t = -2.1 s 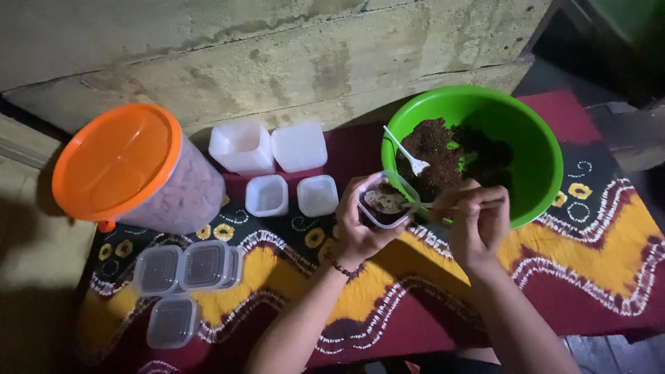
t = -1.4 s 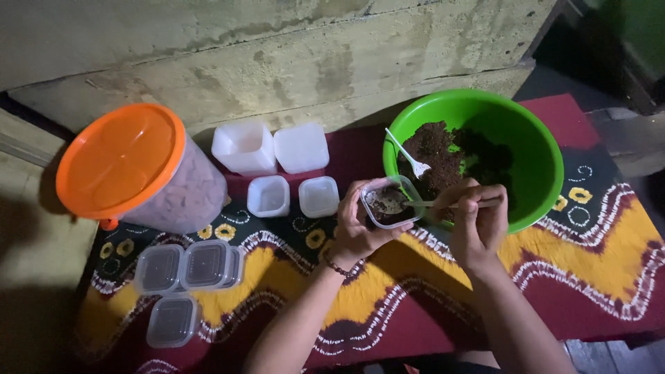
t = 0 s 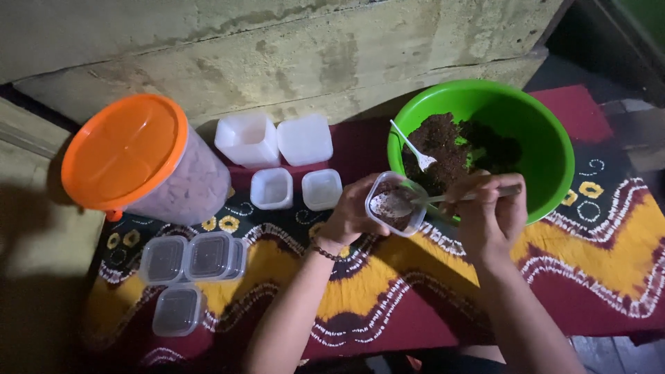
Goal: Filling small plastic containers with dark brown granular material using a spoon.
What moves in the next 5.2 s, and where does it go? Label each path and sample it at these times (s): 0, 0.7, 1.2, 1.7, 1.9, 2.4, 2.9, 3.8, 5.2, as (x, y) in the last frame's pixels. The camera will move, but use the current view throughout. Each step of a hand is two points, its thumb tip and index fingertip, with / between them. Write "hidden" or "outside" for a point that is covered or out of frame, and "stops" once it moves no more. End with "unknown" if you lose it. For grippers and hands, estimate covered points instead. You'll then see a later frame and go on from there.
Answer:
small clear square plastic container: (396, 205) (388, 213) (389, 212) (393, 195) (391, 191) (393, 191) (391, 182) (392, 183) (400, 195)
metal spoon: (445, 198) (444, 203) (441, 211) (436, 206) (437, 207) (436, 201) (435, 203) (430, 206) (446, 207)
left hand: (395, 237)/(400, 178) (355, 216)/(408, 188) (360, 219)/(408, 186) (400, 231)/(398, 169) (406, 229)/(392, 164) (402, 221)/(379, 163) (409, 206)/(376, 166) (406, 202)/(378, 164) (411, 224)/(391, 171)
right hand: (495, 189)/(483, 188) (501, 198)/(485, 195) (478, 200)/(469, 201) (465, 215)/(464, 211) (471, 218)/(470, 216) (464, 210)/(464, 206) (455, 220)/(460, 212) (432, 228)/(434, 223) (480, 223)/(476, 217)

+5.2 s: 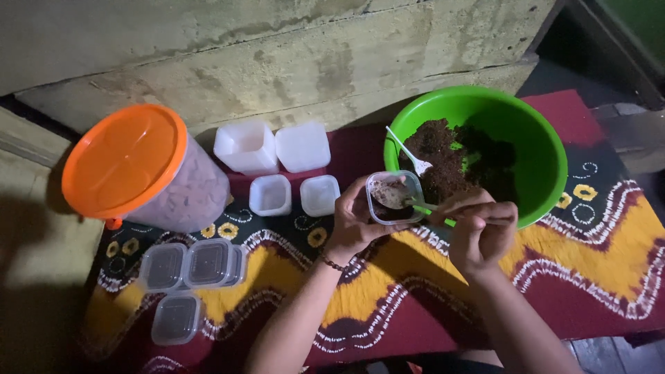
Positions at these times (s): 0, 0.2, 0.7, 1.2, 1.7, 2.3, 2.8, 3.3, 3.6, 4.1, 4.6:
small clear square plastic container: (395, 198) (390, 198) (391, 201) (392, 202) (391, 201) (388, 205) (387, 208) (384, 212) (383, 214) (386, 193) (380, 181)
metal spoon: (439, 209) (433, 208) (435, 206) (437, 204) (438, 205) (439, 202) (441, 201) (435, 212) (434, 212) (467, 184) (506, 163)
left hand: (406, 227)/(386, 175) (406, 225)/(385, 172) (408, 230)/(392, 173) (403, 232)/(391, 176) (401, 231)/(395, 177) (365, 225)/(404, 184) (359, 215)/(407, 187) (357, 212)/(404, 188) (362, 218)/(405, 187) (393, 226)/(393, 177) (397, 204)/(375, 165)
right hand: (472, 224)/(468, 218) (462, 215)/(462, 217) (466, 212)/(467, 211) (478, 206)/(473, 204) (480, 204)/(472, 203) (491, 190)/(481, 195) (493, 187)/(481, 189) (476, 206)/(465, 206) (479, 202)/(467, 203) (533, 177)/(518, 176) (562, 159)/(556, 162)

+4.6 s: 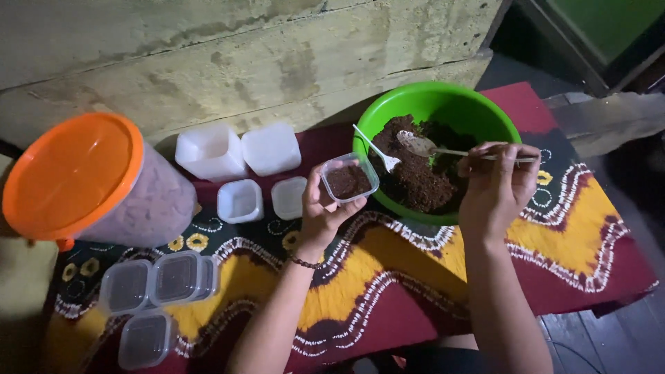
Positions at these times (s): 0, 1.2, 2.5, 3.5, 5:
small clear square plastic container: (348, 179) (360, 185) (356, 186) (358, 188) (382, 191)
metal spoon: (465, 154) (469, 159) (436, 140) (459, 173) (464, 182)
left hand: (366, 200)/(343, 164) (384, 206)/(350, 167) (376, 206)/(349, 171) (381, 206)/(352, 171) (400, 215)/(376, 178)
right hand: (515, 147)/(510, 150) (477, 142)/(477, 135) (455, 140)/(446, 139) (484, 188)/(471, 176) (482, 200)/(473, 194)

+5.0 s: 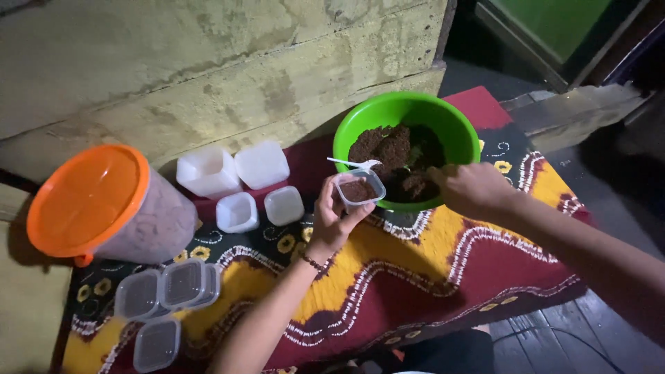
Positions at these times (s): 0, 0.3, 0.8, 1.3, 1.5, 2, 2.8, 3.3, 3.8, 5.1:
small clear square plastic container: (359, 188) (357, 196) (349, 218) (348, 199) (335, 194) (329, 196) (333, 198) (332, 200) stops
metal spoon: (430, 176) (428, 186) (435, 174) (422, 161) (411, 166) (416, 173) (440, 166) (434, 182) (407, 195) (431, 149)
left hand: (375, 206)/(353, 178) (372, 214)/(350, 185) (365, 237)/(342, 205) (369, 216)/(338, 183) (354, 210)/(324, 182) (349, 209)/(318, 183) (354, 212)/(322, 186) stops
right hand: (446, 189)/(439, 185) (450, 200)/(430, 189) (452, 183)/(455, 184) (436, 171)/(443, 176) (426, 176)/(434, 185) (432, 182)/(427, 182) (460, 168)/(464, 168) (446, 188)/(461, 190) (398, 198)/(405, 195) (441, 149)/(455, 156)

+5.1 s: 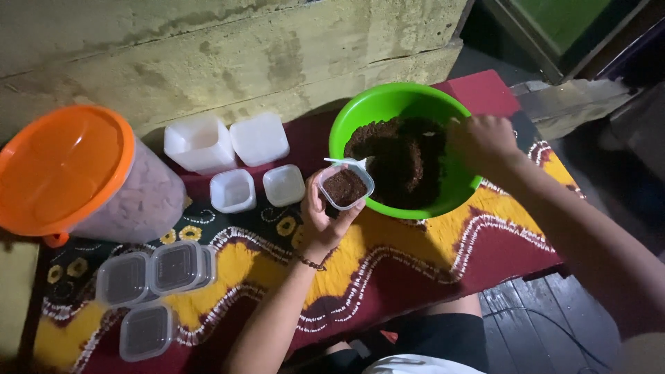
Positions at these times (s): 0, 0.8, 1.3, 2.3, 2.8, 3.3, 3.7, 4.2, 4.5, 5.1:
metal spoon: (442, 133) (444, 157) (453, 149) (456, 140) (454, 151) (415, 145) (387, 176) (386, 185) (386, 187) (387, 177)
left hand: (368, 201)/(337, 169) (368, 202)/(340, 168) (371, 203)/(341, 169) (363, 204)/(342, 170) (363, 204)/(341, 171) (360, 204)/(335, 171) (361, 205)/(333, 176) (354, 213)/(336, 177) (354, 217)/(336, 178) (358, 221)/(338, 181)
right hand: (453, 133)/(466, 142) (454, 152)/(451, 151) (464, 145)/(458, 145) (470, 138)/(466, 144) (467, 148)/(461, 149) (425, 141)/(427, 149) (396, 177)/(391, 173) (396, 185)/(408, 190) (399, 182)/(403, 191) (415, 161)/(396, 167)

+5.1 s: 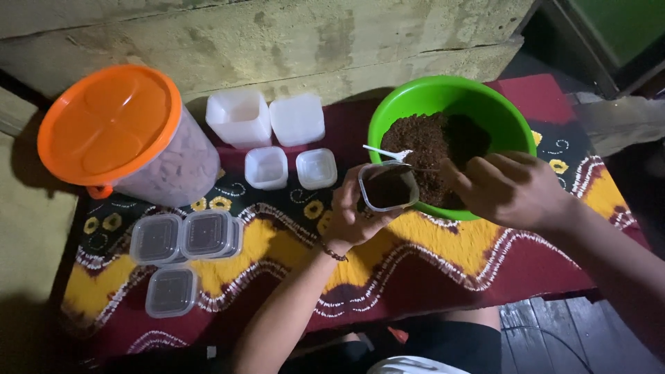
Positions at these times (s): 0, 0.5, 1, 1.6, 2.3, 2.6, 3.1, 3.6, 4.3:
small clear square plastic container: (389, 188) (391, 191) (392, 191) (377, 180) (370, 177) (369, 177) (374, 181) (354, 173) (351, 172)
metal spoon: (431, 171) (435, 191) (432, 180) (423, 170) (413, 164) (413, 163) (419, 172) (403, 127) (378, 139)
left hand: (395, 214)/(379, 169) (401, 217)/(383, 174) (401, 218)/(379, 174) (395, 200)/(368, 163) (390, 197)/(361, 158) (390, 199)/(361, 159) (388, 202)/(363, 159) (353, 189)/(355, 146) (326, 176)/(355, 156)
right hand: (464, 158)/(443, 163) (456, 183)/(453, 193) (447, 178)/(464, 195) (435, 177)/(415, 155) (437, 212)/(428, 191) (446, 186)/(433, 179) (446, 185)/(434, 152) (428, 100)/(402, 119) (388, 98)/(384, 125)

